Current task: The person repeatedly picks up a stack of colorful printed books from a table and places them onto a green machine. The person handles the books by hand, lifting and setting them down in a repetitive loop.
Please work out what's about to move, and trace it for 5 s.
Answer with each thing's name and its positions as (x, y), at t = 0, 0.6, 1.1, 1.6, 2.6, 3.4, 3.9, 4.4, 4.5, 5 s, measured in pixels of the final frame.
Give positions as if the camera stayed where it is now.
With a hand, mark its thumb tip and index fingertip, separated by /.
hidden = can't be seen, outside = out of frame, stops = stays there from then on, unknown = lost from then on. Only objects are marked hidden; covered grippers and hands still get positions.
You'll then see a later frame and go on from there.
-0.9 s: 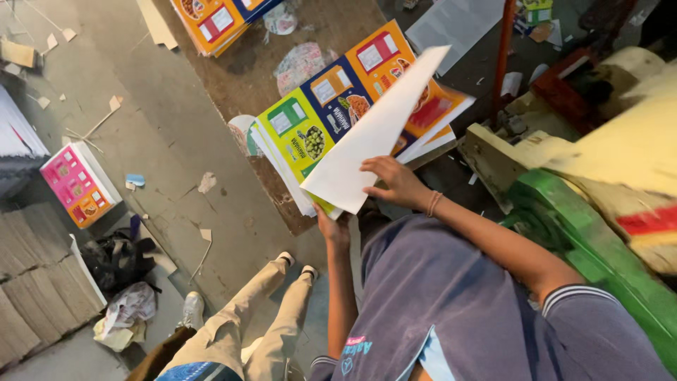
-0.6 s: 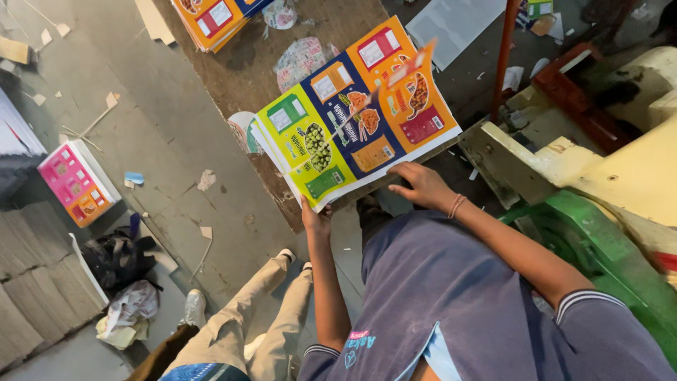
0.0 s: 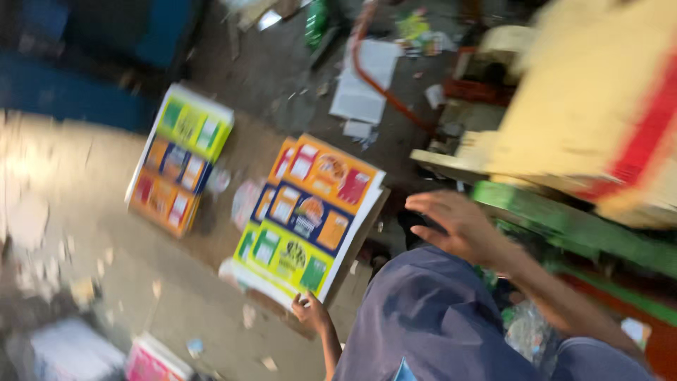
stack of colorful printed sheets: (305, 222) (305, 222) (305, 222) (305, 222) (309, 224) (315, 228) (321, 229) (319, 232) (314, 231) (335, 232)
colorful printed sheet with white back: hidden (595, 85) (327, 150) (315, 199) (315, 220) hidden hidden hidden hidden hidden
left hand: (307, 285)/(296, 288) (346, 231)/(339, 223) (358, 249)/(336, 235) (302, 280)/(306, 271) (272, 286)/(262, 304) (292, 192)/(271, 189) (309, 232)/(298, 229) (259, 276)/(265, 280) (263, 275)/(264, 280) (316, 339)/(349, 315)
right hand: (422, 235)/(419, 210) (557, 106)/(591, 97) (355, 248)/(356, 207) (364, 207)/(372, 185) (370, 176)/(385, 156) (383, 223)/(385, 234) (386, 211)/(396, 202) unknown

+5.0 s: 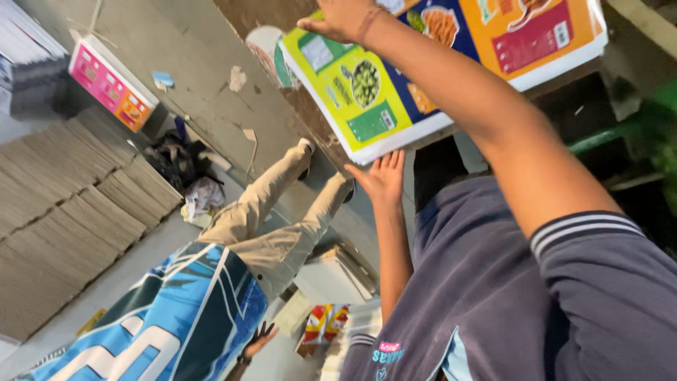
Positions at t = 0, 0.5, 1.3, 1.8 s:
stack of colorful printed sheets: (444, 48) (445, 42) (436, 25) (446, 21)
left hand: (344, 164)/(383, 149) (347, 154)/(388, 139) (382, 135)/(364, 118) (361, 130)/(340, 135)
right hand: (297, 31)/(319, 13) (313, 52)/(319, 1) (556, 7)/outside outside

